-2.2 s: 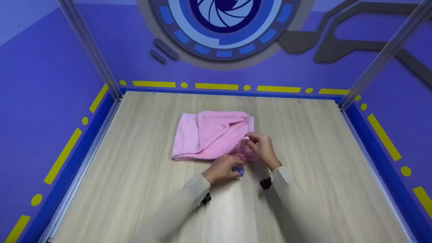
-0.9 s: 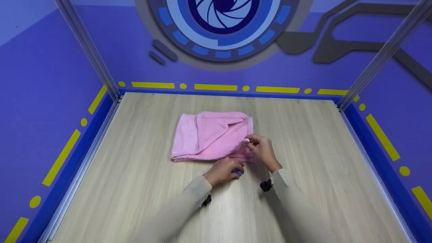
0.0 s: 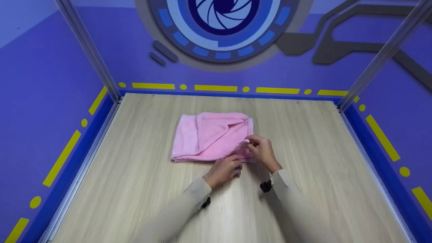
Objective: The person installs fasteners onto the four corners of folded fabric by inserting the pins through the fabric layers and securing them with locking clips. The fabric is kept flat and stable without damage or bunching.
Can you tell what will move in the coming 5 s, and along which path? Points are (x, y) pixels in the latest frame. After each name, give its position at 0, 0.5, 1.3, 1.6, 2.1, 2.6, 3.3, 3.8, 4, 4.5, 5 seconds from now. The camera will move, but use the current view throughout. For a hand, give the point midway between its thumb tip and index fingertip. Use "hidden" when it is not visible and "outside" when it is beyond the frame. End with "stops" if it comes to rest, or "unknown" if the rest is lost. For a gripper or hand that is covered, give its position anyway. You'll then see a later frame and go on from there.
blue round fastener cap: (238, 169) (236, 160) (227, 142) (230, 142) (232, 142) stops
left hand: (244, 172) (242, 161) (233, 144) (235, 143) stops

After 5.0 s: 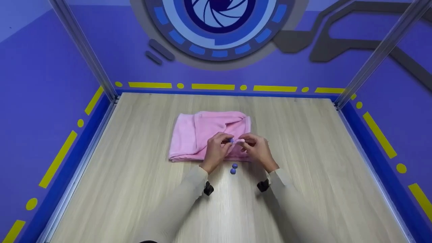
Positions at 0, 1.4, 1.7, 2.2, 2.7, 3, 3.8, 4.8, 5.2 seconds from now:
left hand: (235, 142) (238, 149) (238, 148) (224, 133) (217, 122) (208, 122) (199, 123) (197, 125) (196, 129)
right hand: (241, 144) (242, 140) (241, 141) (247, 141) (247, 145) (247, 147) (250, 149) (266, 142) (267, 145)

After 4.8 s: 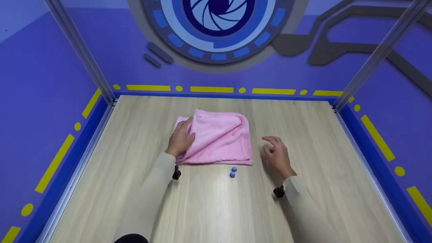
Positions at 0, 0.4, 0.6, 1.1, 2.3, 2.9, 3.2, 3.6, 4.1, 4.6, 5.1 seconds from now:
small fastener pin: hidden (265, 147) (266, 146) (264, 146) (269, 147) (270, 148) (270, 148) (269, 149) (267, 149) (266, 148) (256, 146)
left hand: (196, 128) (195, 132) (193, 136) (192, 141) (217, 142) (245, 155) (251, 164) (250, 166) (247, 161) (243, 150) (236, 144)
right hand: (265, 145) (266, 148) (267, 148) (265, 150) (270, 150) (272, 149) (272, 150) (271, 151) (269, 151) (268, 152) (258, 147)

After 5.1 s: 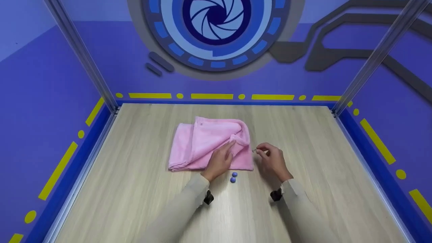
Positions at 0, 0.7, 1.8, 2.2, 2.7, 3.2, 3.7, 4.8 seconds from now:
small fastener pin: (256, 151) (245, 144) hidden hidden hidden hidden hidden hidden
left hand: (236, 149) (233, 145) (232, 143) (232, 143) (232, 144) (233, 146) (236, 155) (240, 177)
right hand: (259, 152) (248, 148) (239, 139) (238, 140) (236, 143) (234, 145) stops

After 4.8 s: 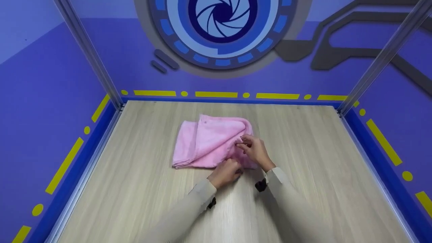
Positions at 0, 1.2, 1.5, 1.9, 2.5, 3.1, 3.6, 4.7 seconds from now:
left hand: (243, 175) (232, 146) (226, 142) (228, 142) (230, 143) stops

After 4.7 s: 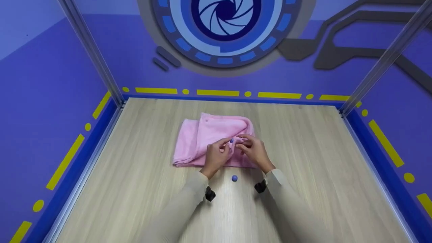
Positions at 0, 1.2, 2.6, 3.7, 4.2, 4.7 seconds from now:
left hand: (233, 144) (236, 149) (227, 138) (209, 126) (207, 127) (208, 130)
right hand: (239, 144) (239, 145) (246, 141) (246, 145) stops

